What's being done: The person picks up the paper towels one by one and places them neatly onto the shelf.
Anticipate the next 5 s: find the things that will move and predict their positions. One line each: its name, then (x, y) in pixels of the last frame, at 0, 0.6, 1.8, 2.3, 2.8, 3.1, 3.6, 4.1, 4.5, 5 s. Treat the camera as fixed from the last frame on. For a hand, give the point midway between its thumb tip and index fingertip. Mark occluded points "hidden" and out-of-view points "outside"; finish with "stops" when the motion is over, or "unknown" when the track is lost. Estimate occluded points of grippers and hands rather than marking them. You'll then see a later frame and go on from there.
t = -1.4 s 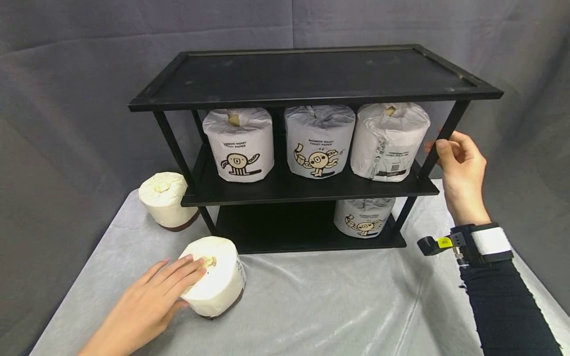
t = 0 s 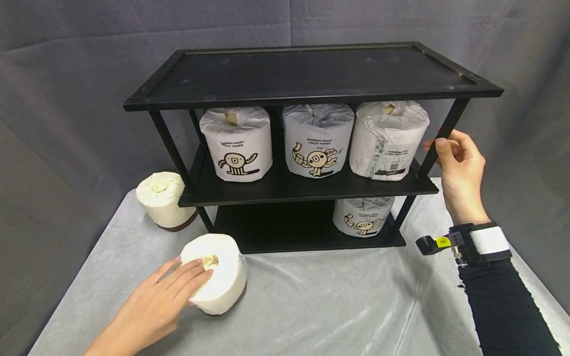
cream wrapped paper roll: (213, 273) (241, 259) (281, 242) (295, 231) (299, 229) (300, 226) (302, 222) (305, 219) (308, 218) (311, 217)
left hand: (208, 274) (240, 262) (283, 245) (296, 233) (301, 229) (304, 226) (305, 220) (308, 215) (313, 212) (316, 211)

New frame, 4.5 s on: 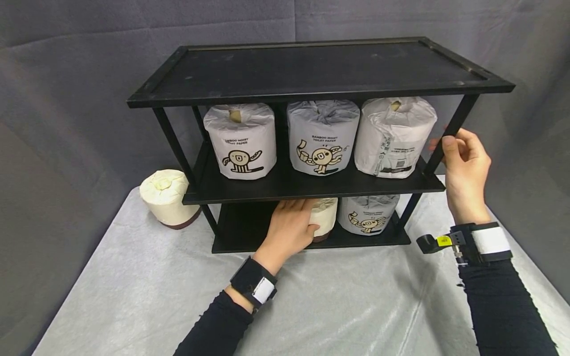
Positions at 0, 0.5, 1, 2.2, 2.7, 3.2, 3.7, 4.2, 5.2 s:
left hand: (317, 210) (320, 209) (324, 204) (325, 200) (324, 204) (311, 208) (312, 206) (312, 208) (299, 229)

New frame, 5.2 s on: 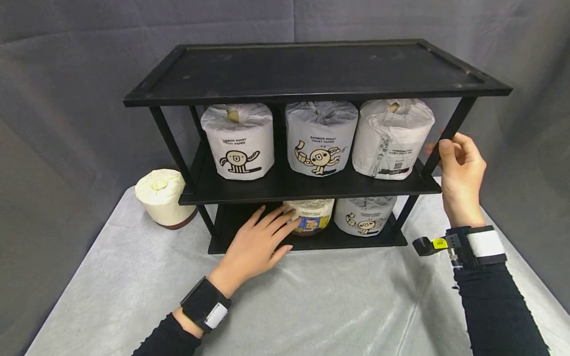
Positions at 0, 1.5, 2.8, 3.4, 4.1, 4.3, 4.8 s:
left hand: (297, 230) (218, 252) (186, 218) (183, 204) (178, 200) (178, 201) (175, 205)

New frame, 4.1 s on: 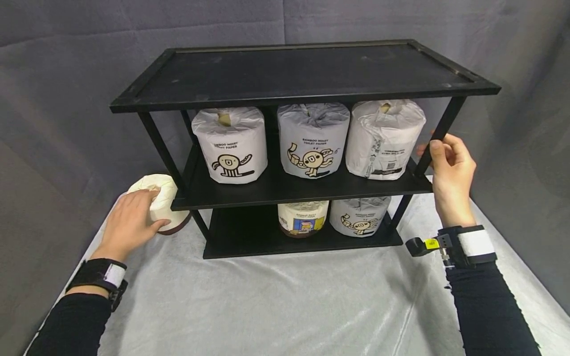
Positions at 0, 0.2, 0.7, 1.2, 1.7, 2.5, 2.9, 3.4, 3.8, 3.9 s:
cream wrapped paper roll: (159, 204) (159, 204) (155, 205) (150, 219) (154, 224) (155, 238) (160, 246) (171, 252) (184, 255) (188, 254)
left hand: (172, 205) (172, 206) (169, 210) (164, 221) (168, 229) (168, 242) (173, 250) (182, 256) (195, 257) (198, 257)

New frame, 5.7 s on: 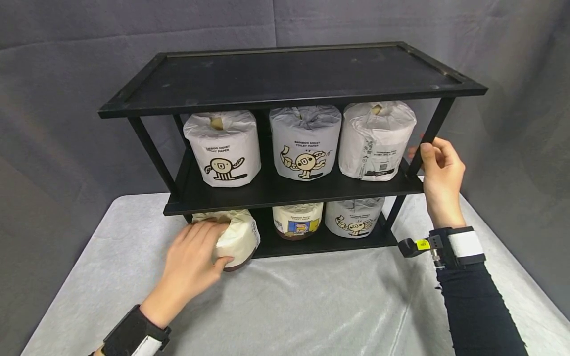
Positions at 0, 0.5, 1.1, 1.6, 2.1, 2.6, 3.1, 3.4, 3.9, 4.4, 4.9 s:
cream wrapped paper roll: (226, 237) (230, 235) (236, 229) (239, 225) (240, 223) (241, 224) (241, 224) (241, 223) (240, 222) (242, 219) (243, 216)
left hand: (233, 238) (239, 235) (243, 226) (245, 220) (248, 218) (244, 222) (232, 219) (236, 219) (247, 216) (255, 214) (259, 211)

